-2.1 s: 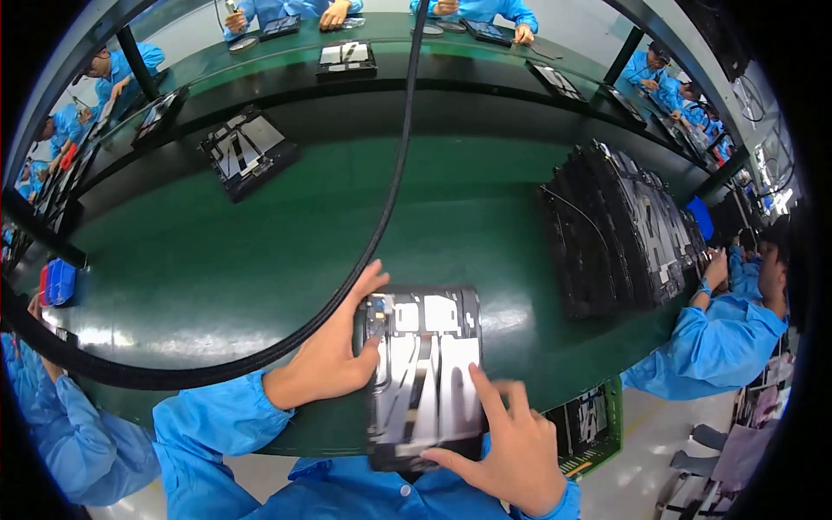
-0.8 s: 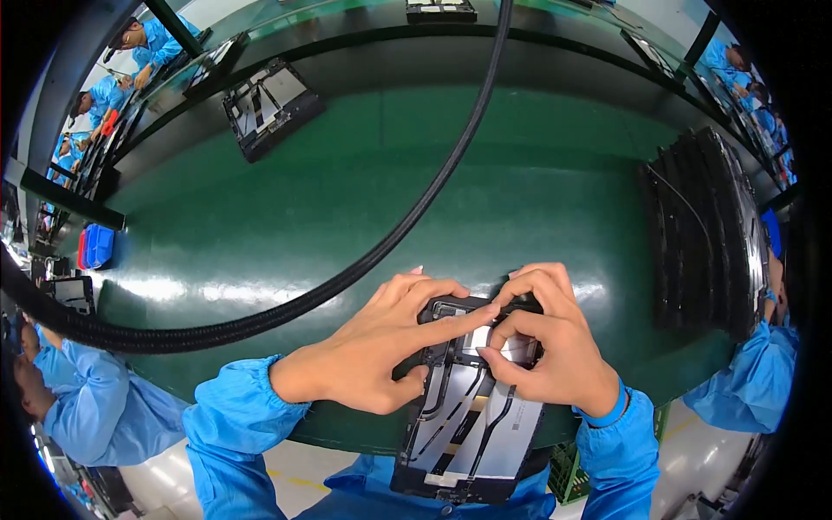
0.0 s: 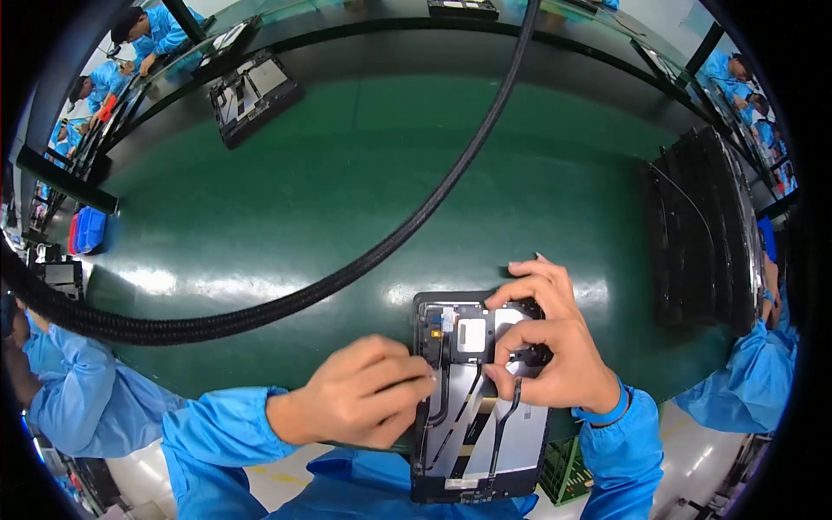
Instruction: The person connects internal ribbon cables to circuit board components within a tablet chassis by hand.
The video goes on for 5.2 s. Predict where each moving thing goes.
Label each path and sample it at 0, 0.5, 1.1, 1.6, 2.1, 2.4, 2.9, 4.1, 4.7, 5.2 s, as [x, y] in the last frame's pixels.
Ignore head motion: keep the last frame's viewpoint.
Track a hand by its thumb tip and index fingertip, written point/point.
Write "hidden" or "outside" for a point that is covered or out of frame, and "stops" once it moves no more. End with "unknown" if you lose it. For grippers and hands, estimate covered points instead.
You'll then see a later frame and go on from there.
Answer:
open black tablet chassis with ribbon cables: [480, 396] [489, 390] [507, 386] [524, 381] [535, 371] [534, 368] [529, 367] [523, 367] [515, 370] [514, 370]
left hand: [404, 398]/[430, 381] [442, 412]/[435, 400] [452, 396]/[448, 389] [468, 373]/[486, 365] [536, 406]/[570, 394] [545, 385]/[546, 373] [535, 378]/[537, 375] [523, 390]/[534, 381] stops
right hand: [494, 378]/[506, 369] [502, 374]/[512, 365] [527, 368]/[536, 358] [543, 345]/[554, 336] [573, 339]/[580, 334] [586, 340]/[591, 333] [590, 344]/[593, 336] [575, 333]/[582, 325] [590, 338]/[593, 324] [560, 317]/[568, 306]

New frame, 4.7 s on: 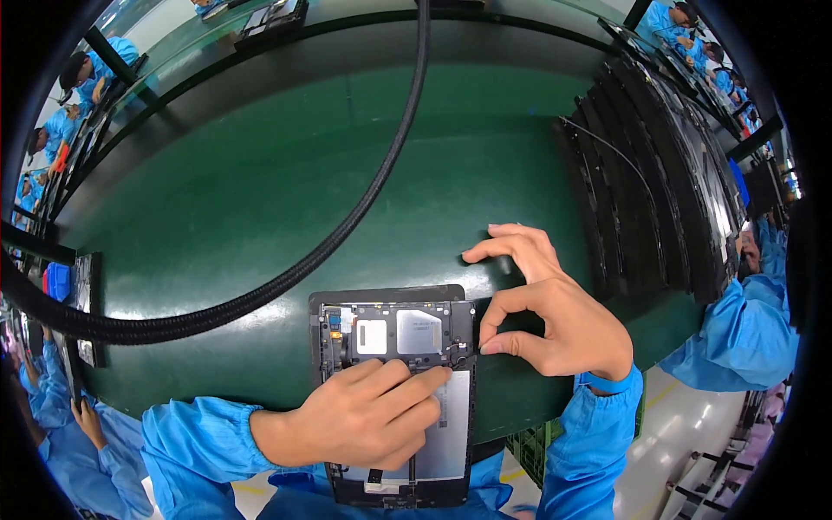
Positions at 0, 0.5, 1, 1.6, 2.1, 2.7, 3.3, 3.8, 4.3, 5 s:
left hand: [411, 420]/[414, 406] [412, 422]/[417, 408] [412, 414]/[423, 395] [411, 409]/[417, 397] [414, 406]/[415, 399] [321, 439]/[313, 435] [339, 502]/[337, 490] [326, 471]/[329, 462] [319, 459]/[322, 448] [312, 434]/[314, 417]
right hand: [493, 353]/[493, 337] [450, 333]/[453, 321] [435, 337]/[439, 326] [470, 358]/[413, 295] [478, 362]/[416, 306] [396, 443]/[369, 430] [373, 440]/[362, 439] [376, 422]/[365, 415] [367, 414]/[345, 406] [363, 401]/[341, 397]

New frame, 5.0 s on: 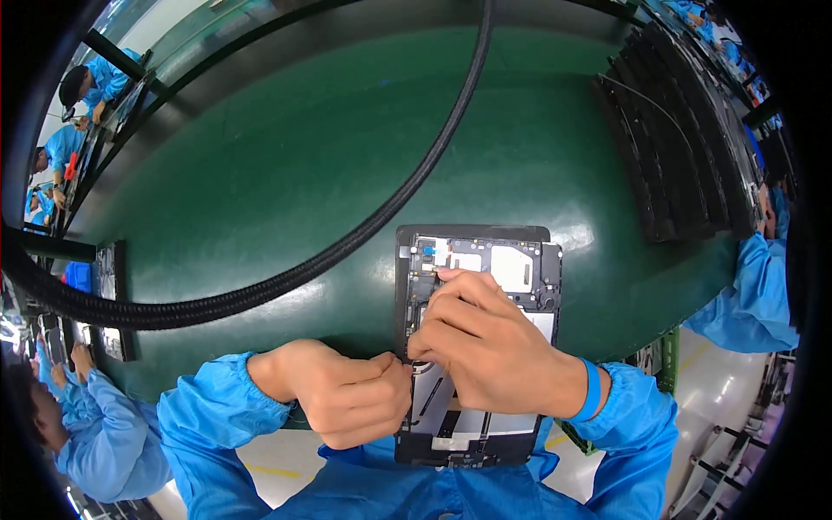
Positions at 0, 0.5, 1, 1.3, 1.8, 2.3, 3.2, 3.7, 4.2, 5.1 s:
open black tablet chassis with ribbon cables: [476, 348] [477, 345] [480, 343] [481, 344] [480, 340] [482, 339] [480, 340] [471, 346] [450, 325] [197, 131]
open black tablet chassis with ribbon cables: [720, 123] [720, 123] [720, 123] [720, 123] [720, 123] [720, 123] [720, 123] [720, 123] [720, 123] [693, 121]
left hand: [390, 399]/[393, 379] [386, 401]/[390, 382] [397, 395]/[396, 382] [385, 391]/[387, 381] [385, 394]/[387, 381] [386, 377]/[387, 364] [396, 328]/[401, 316] [387, 331]/[405, 314] [436, 420]/[487, 406] [236, 116]/[242, 101]
right hand: [445, 356]/[427, 351] [447, 350]/[422, 343] [441, 342]/[424, 331] [425, 329]/[413, 317] [422, 316]/[417, 305] [425, 293]/[414, 284] [436, 285]/[424, 224] [432, 285]/[418, 227] [553, 294]/[538, 288] [711, 216]/[735, 190]

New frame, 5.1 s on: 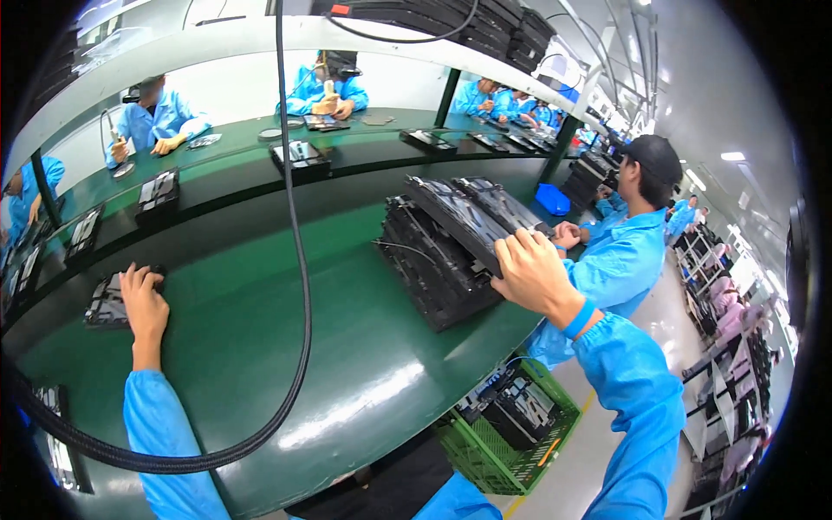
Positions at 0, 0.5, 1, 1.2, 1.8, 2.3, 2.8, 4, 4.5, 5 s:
open black tablet chassis with ribbon cables: [465, 229] [404, 287] [324, 425] [326, 429] [324, 424] [327, 421] [327, 420] [331, 406] [336, 402] [340, 406]
left hand: [150, 293]/[155, 281] [216, 355]/[191, 318] [259, 392]/[258, 354] [261, 416]/[262, 362] [271, 425]/[265, 352] [273, 419]/[271, 350] [270, 415]/[263, 368] [289, 438]/[289, 426] [325, 426]/[345, 408] [344, 412]/[342, 395]
right hand: [498, 280]/[505, 252] [433, 371]/[398, 356] [330, 510]/[298, 483] [297, 416]/[290, 401] [296, 393]/[299, 381] [312, 395]/[315, 387] [306, 391]/[312, 383] [345, 390]/[340, 383] [360, 372]/[363, 363] [363, 373]/[367, 362]

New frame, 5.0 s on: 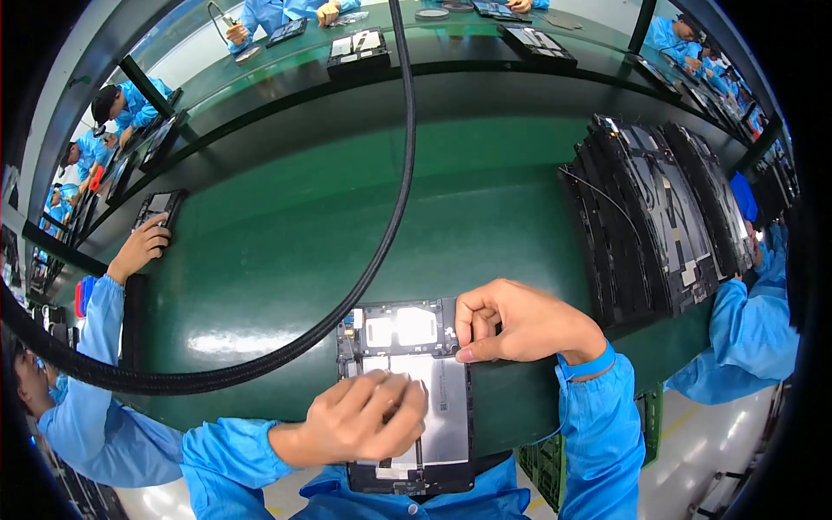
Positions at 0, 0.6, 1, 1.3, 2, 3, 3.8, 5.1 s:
open black tablet chassis with ribbon cables: [407, 398] [404, 400] [398, 402] [401, 404] [395, 407] [394, 405] [388, 405] [404, 405]
left hand: [410, 406]/[415, 388] [413, 410]/[433, 380] [412, 413]/[433, 386] [414, 417]/[436, 391] [418, 426]/[435, 394] [417, 415]/[419, 394] [341, 437]/[352, 413] [343, 474]/[342, 453]
right hand: [459, 362]/[471, 348] [452, 363]/[466, 351] [454, 362]/[462, 352] [455, 365]/[458, 356] [417, 342]/[417, 326] [453, 365]/[379, 296] [429, 387]/[411, 363] [380, 409]/[369, 398]

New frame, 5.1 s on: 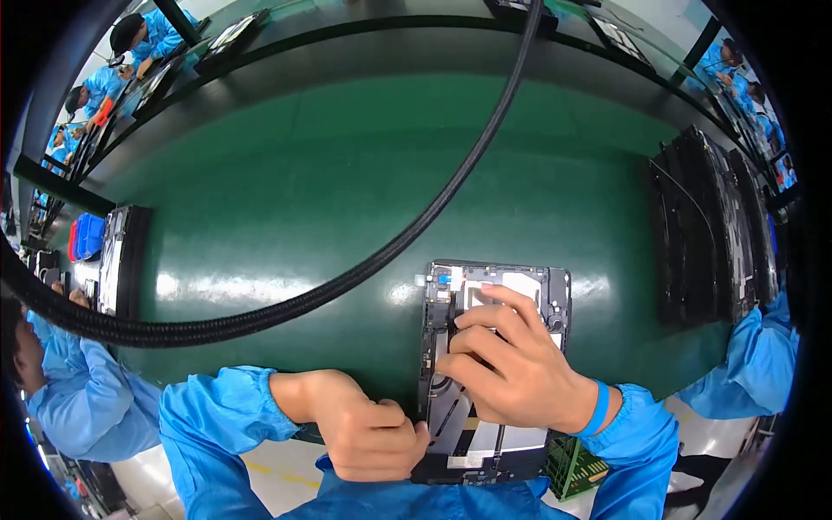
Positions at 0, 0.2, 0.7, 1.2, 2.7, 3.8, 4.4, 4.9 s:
left hand: [409, 453]/[410, 428] [405, 427]/[411, 412] [410, 421]/[406, 398] [407, 427]/[413, 397] [420, 413]/[423, 350] [423, 386]/[427, 336] [424, 364]/[435, 337] [411, 374]/[427, 357]
right hand: [463, 379]/[458, 366] [466, 372]/[455, 367] [464, 374]/[459, 363] [465, 367]/[449, 361] [442, 321]/[431, 284] [456, 323]/[435, 274] [454, 320]/[438, 268] [531, 323]/[538, 311]

